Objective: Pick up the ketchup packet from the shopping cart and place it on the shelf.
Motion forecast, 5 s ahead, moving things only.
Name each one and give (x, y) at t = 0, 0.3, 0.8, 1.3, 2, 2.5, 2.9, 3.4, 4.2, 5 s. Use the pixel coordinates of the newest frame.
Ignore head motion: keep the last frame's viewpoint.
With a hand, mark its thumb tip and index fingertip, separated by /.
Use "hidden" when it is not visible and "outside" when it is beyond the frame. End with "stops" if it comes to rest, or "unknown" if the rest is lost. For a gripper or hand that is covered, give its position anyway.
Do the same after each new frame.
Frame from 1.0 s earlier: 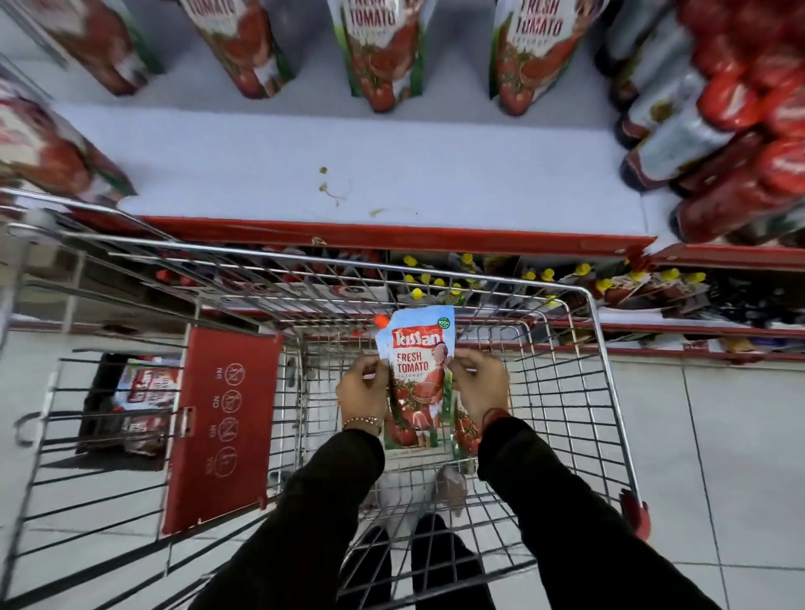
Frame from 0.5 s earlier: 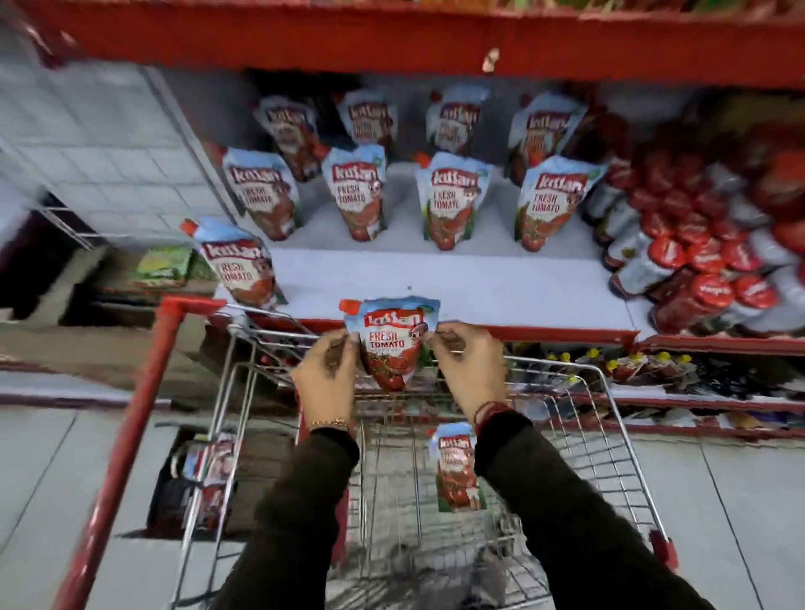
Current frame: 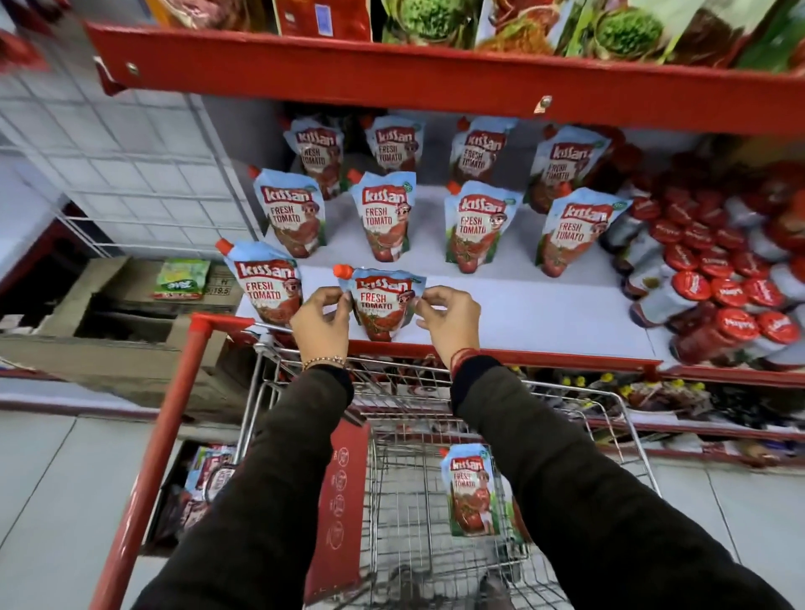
Kissan ketchup pouch: (469, 489) (469, 489) (469, 489) (470, 487) (478, 467) (496, 366) (494, 305) (482, 305) (463, 302) (463, 302)
Kissan ketchup pouch: (516, 513) (516, 513) (516, 513) (516, 513) (516, 513) (516, 513) (516, 513) (516, 513) (516, 513) (531, 496)
left hand: (345, 294)/(344, 297) (346, 301)/(345, 301) (385, 376)/(382, 365) (444, 497)/(435, 490) (450, 472)/(448, 474) (460, 376)/(462, 374) (459, 309)/(459, 311) (454, 314)/(453, 313) (501, 399)/(496, 392) (512, 490)/(503, 490)
right hand: (416, 303)/(416, 299) (414, 305)/(415, 301) (461, 382)/(463, 374) (493, 474)/(506, 483) (511, 468)/(508, 464) (542, 373)/(540, 366) (534, 311)/(538, 311) (525, 315)/(528, 312) (554, 403)/(552, 391) (554, 497)/(552, 498)

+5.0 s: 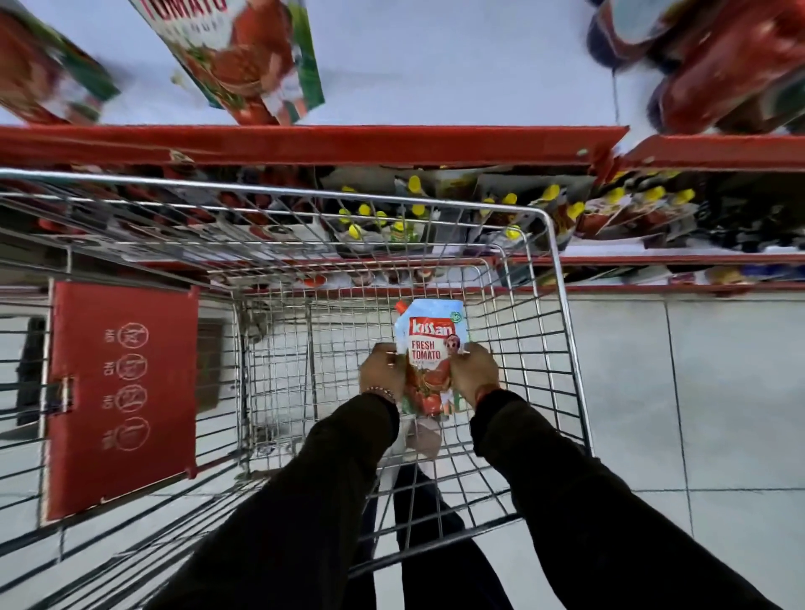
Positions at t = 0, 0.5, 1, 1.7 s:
Kissan ketchup pouch: (430, 356) (423, 282) outside outside
left hand: (401, 353)/(395, 352) (370, 288)/(365, 279) outside outside
right hand: (454, 357)/(456, 357) (477, 287)/(475, 271) outside outside

